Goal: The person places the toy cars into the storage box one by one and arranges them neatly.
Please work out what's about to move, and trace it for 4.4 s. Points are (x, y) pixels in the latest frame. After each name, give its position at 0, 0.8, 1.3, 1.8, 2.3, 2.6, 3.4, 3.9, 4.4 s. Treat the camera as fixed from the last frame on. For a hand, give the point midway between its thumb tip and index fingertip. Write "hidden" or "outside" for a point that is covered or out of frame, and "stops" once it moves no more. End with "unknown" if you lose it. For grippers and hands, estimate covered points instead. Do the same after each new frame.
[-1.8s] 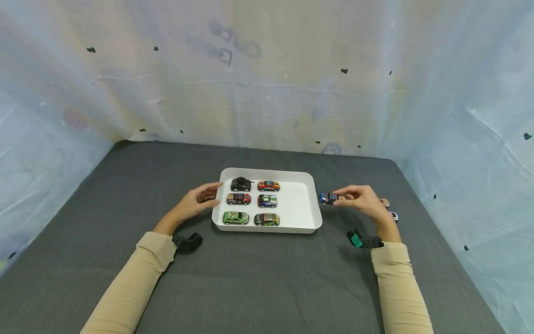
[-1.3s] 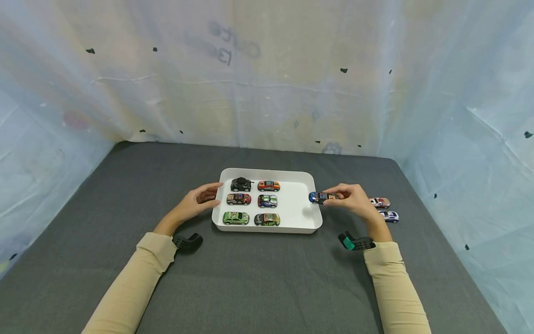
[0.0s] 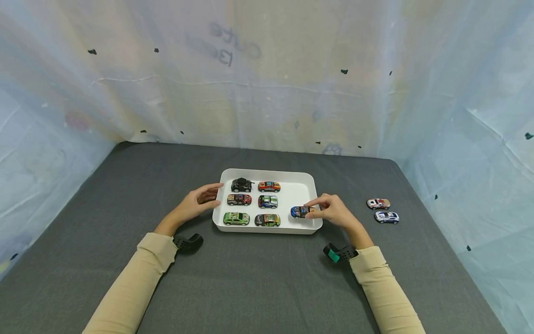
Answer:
right hand: (304, 212) (301, 220) (303, 219) (322, 209) (341, 202) (352, 199) (374, 202) (381, 209) (385, 214)

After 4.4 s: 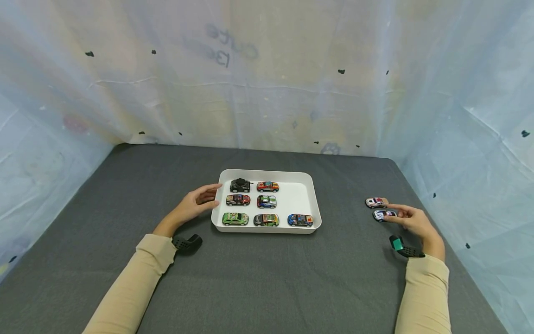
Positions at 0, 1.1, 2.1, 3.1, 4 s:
white and purple toy car: (385, 215) (385, 216) (383, 214) (366, 205) (351, 201)
right hand: (383, 213) (384, 216) (383, 214) (366, 206) (349, 203)

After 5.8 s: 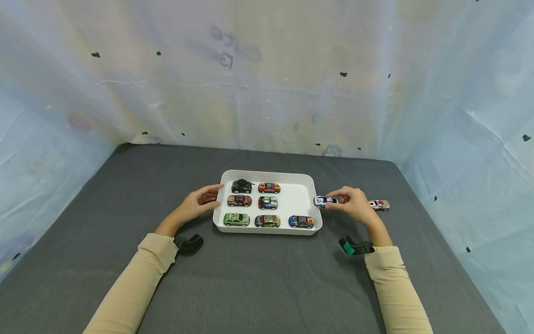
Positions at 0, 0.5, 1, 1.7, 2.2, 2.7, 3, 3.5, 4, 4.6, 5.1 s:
white and purple toy car: (325, 201) (312, 204) (301, 205) stops
right hand: (324, 203) (311, 205) (299, 205) (299, 203) (298, 203) (298, 203) (300, 201) (314, 199) (338, 198) (365, 197) (378, 198)

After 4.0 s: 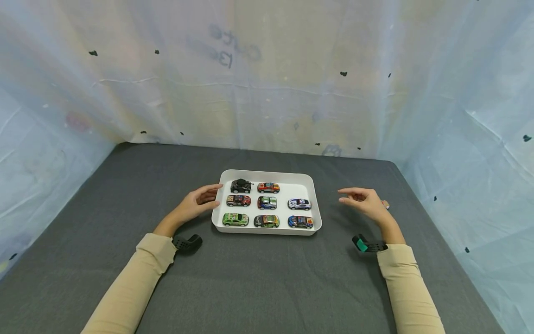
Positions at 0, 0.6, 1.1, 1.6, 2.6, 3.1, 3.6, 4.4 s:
white and red toy car: (378, 205) (378, 205) (378, 205) (378, 205) (377, 205) (374, 201) (371, 198) (357, 192)
right hand: (338, 198) (364, 197) (377, 198) (379, 201) (375, 205) (373, 204) (371, 200) (358, 193)

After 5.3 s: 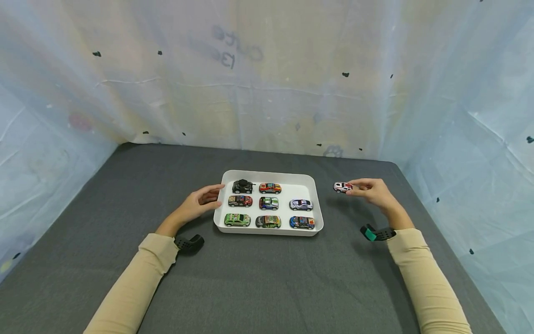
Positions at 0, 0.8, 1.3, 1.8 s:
white and red toy car: (345, 187) (328, 185) (314, 184) (303, 185)
right hand: (344, 188) (328, 186) (314, 185) (304, 184)

